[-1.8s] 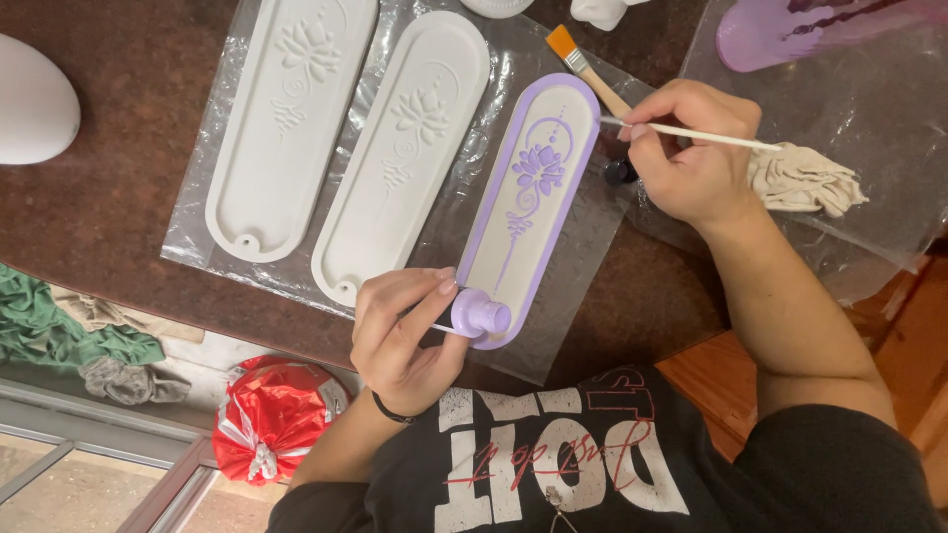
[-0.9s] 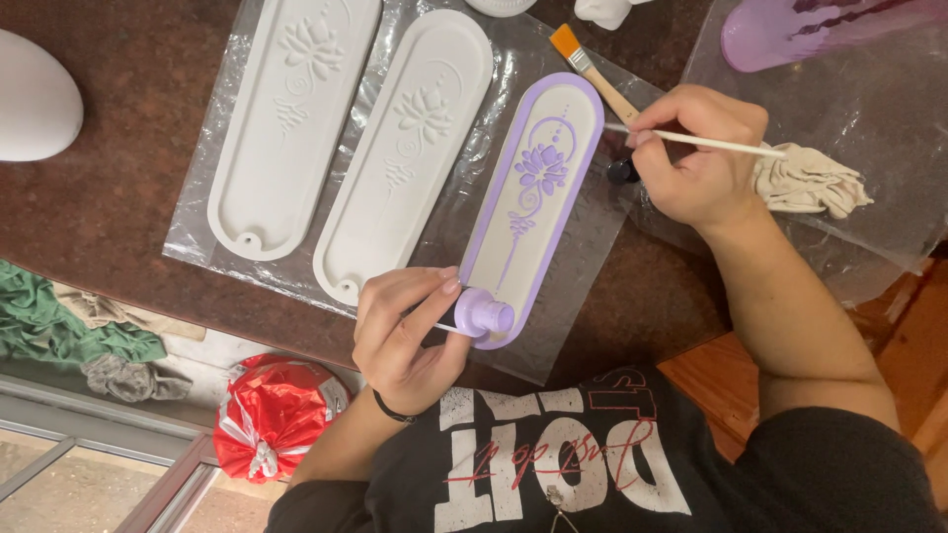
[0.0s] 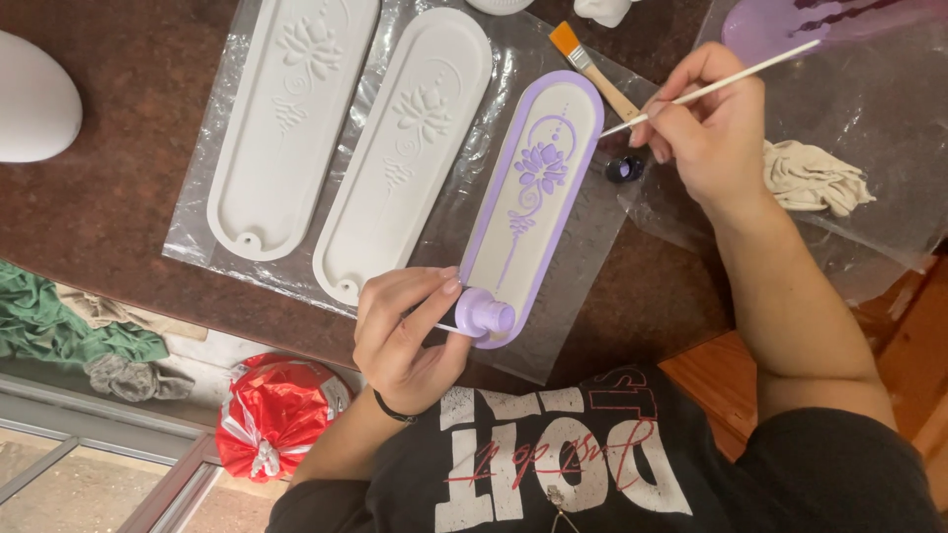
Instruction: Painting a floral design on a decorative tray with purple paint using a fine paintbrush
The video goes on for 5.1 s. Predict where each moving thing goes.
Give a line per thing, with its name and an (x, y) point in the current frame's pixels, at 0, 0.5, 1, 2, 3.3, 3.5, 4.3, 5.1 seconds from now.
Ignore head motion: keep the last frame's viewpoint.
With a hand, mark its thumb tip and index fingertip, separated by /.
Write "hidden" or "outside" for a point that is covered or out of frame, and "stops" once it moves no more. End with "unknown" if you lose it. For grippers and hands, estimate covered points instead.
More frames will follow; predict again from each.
fine white-handled paintbrush: (709, 89) (715, 87) (720, 83) (643, 308) (599, 81) (615, 63) (640, 48) (744, 232)
small purple paint bottle: (464, 309) (462, 310) (461, 311) (461, 295) (430, 329) (431, 330) (435, 323) (443, 306)
left hand: (469, 297)/(454, 286) (468, 296)/(452, 285) (469, 296)/(452, 286) (448, 292)/(457, 276) (450, 324)/(417, 304) (448, 326)/(417, 303) (451, 317)/(424, 298) (428, 297)/(434, 285)
right hand: (652, 104)/(669, 99) (653, 102)/(675, 99) (652, 95)/(677, 94) (564, 312)/(562, 297) (562, 104)/(560, 105) (569, 94)/(564, 96) (594, 73)/(584, 76) (682, 206)/(672, 217)

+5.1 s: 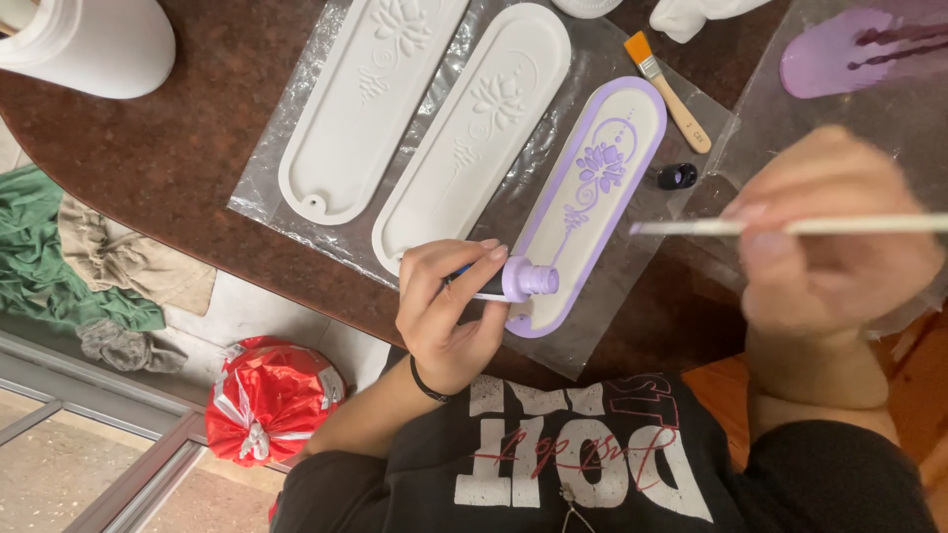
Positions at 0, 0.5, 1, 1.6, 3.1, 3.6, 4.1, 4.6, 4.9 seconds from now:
fine white-handled paintbrush: (815, 225) (683, 55) (686, 53) (704, 44) (720, 51) (725, 51) (742, 69) (694, 103) (688, 106)
left hand: (485, 271)/(501, 255) (496, 270)/(500, 258) (496, 270)/(502, 257) (496, 271)/(502, 258) (507, 269)/(505, 252) stops
right hand: (755, 198)/(742, 207) (643, 70)/(642, 68) (648, 64)/(645, 63) (661, 54)/(661, 49) (678, 54)/(676, 55) (676, 55)/(674, 56) (683, 64)/(679, 66) (656, 88)/(647, 90) (654, 91)/(646, 95)

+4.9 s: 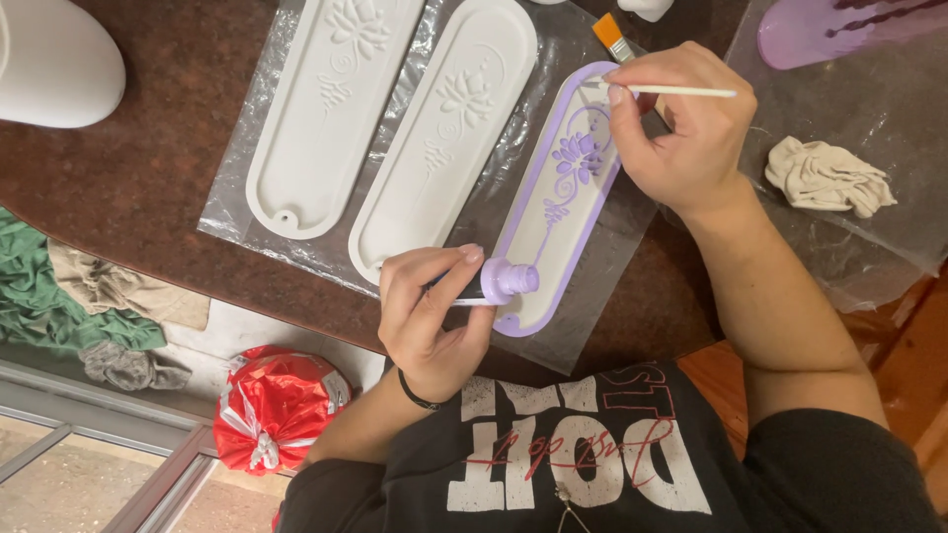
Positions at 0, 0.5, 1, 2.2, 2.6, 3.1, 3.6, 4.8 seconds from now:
fine white-handled paintbrush: (659, 89) (659, 87) (660, 93) (655, 300) (779, 38) (721, 32) (710, 31) (725, 36)
right hand: (623, 76)/(615, 80) (617, 80)/(610, 82) (616, 83)/(607, 90) (580, 286)/(576, 274) (704, 38)/(701, 48) (668, 31)/(668, 39) (670, 29)/(670, 35) (687, 34)/(681, 43)

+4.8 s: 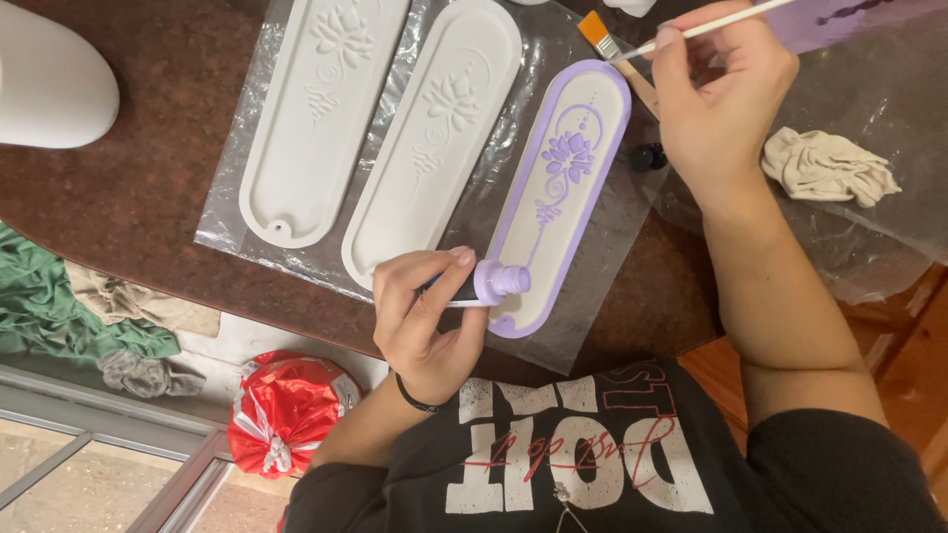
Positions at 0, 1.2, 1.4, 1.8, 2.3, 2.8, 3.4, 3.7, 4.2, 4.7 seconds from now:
fine white-handled paintbrush: (708, 27) (718, 82) (709, 80) (725, 77) (731, 77) (680, 311) (759, 223) (603, 135) (591, 145) (593, 146)
small purple paint bottle: (477, 281) (478, 282) (476, 282) (477, 282) (477, 283) (471, 281) (453, 282) (420, 302) (428, 306) (435, 306)
left hand: (477, 271)/(470, 258) (476, 272)/(469, 259) (476, 274)/(470, 259) (478, 272)/(470, 260) (478, 272)/(470, 259) (462, 273)/(471, 260) (460, 275)/(438, 262) (449, 287)/(404, 280) (458, 287)/(415, 279) (463, 287)/(423, 278)
right hand: (670, 26)/(664, 35) (671, 72)/(660, 74) (666, 67)/(657, 73) (682, 67)/(668, 77) (688, 72)/(672, 81) (607, 306)/(594, 287) (661, 219)/(636, 224) (572, 156)/(556, 157) (562, 161)/(546, 165) (565, 158)/(549, 164)

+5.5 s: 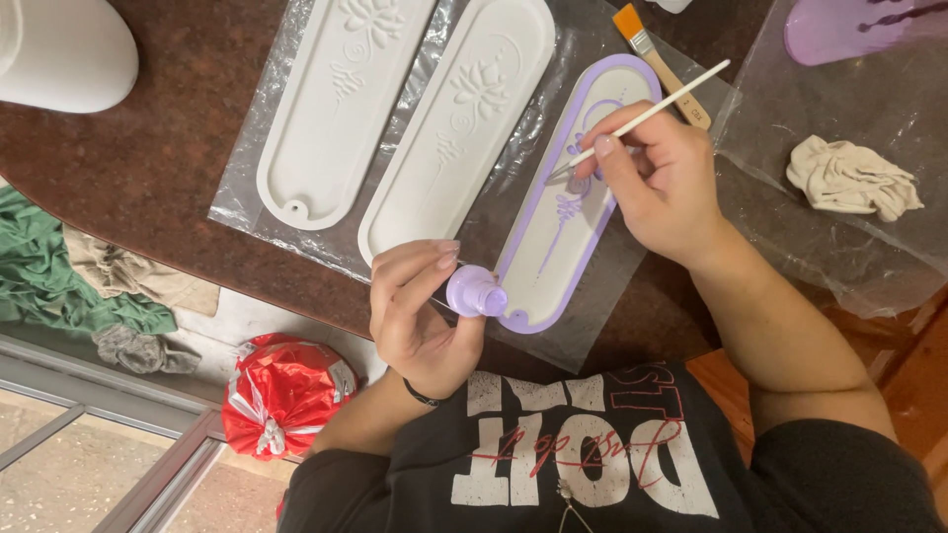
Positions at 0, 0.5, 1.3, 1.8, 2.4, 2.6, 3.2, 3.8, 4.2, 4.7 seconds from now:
fine white-handled paintbrush: (638, 120) (683, 95) (641, 323) (700, 235) (632, 234) (626, 239) (623, 238) (622, 259) (632, 191) (629, 203)
small purple paint bottle: (462, 289) (467, 284) (461, 302) (441, 296) stops
left hand: (475, 280)/(450, 262) (478, 277)/(458, 259) (442, 291)/(457, 286) (446, 282)/(432, 279) stops
right hand: (604, 131)/(590, 137) (638, 108)/(621, 109) (577, 315)/(570, 300) (639, 224)/(631, 217) (592, 211)/(581, 218) (587, 217)/(574, 219) (587, 213)/(574, 215) (577, 242)/(565, 244) (600, 195)/(588, 199) (593, 201)/(582, 203)

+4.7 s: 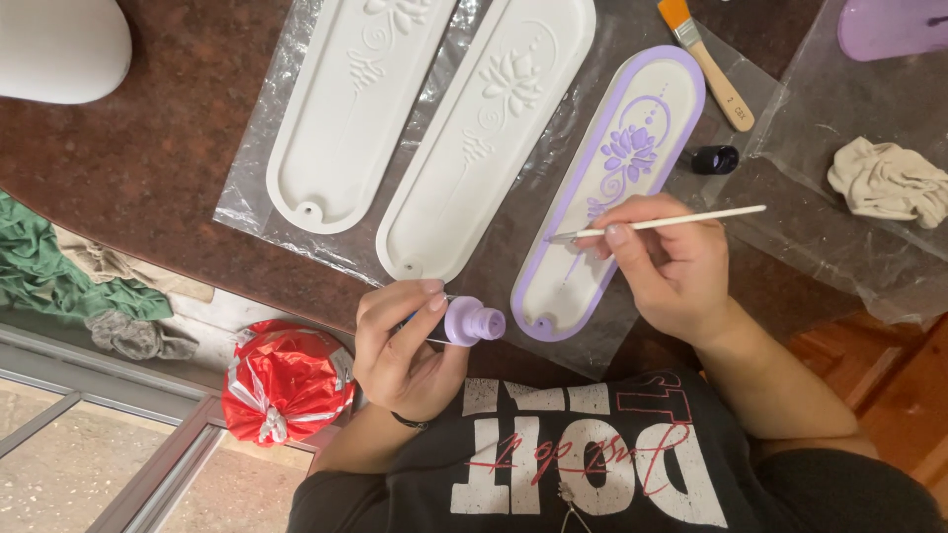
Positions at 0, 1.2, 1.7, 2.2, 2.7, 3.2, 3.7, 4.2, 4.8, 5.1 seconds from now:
fine white-handled paintbrush: (658, 224) (699, 195) (702, 347) (665, 329) (633, 222) (635, 236) (645, 224) (660, 216) (673, 215) (655, 219)
small purple paint bottle: (452, 320) (456, 322) (470, 307) (472, 308) (458, 313) stops
left hand: (466, 296)/(446, 298) (468, 297)/(450, 300) (454, 296)/(468, 294) (451, 297)/(466, 296) (462, 289)/(455, 294) stops
right hand: (619, 218)/(607, 220) (650, 187)/(636, 188) (629, 327)/(615, 321) (605, 320)/(597, 310) (601, 229)/(584, 233) (598, 235)/(582, 237) (609, 225)/(592, 228) (622, 216)/(607, 218) (622, 218)/(607, 221) (615, 217)/(599, 221)

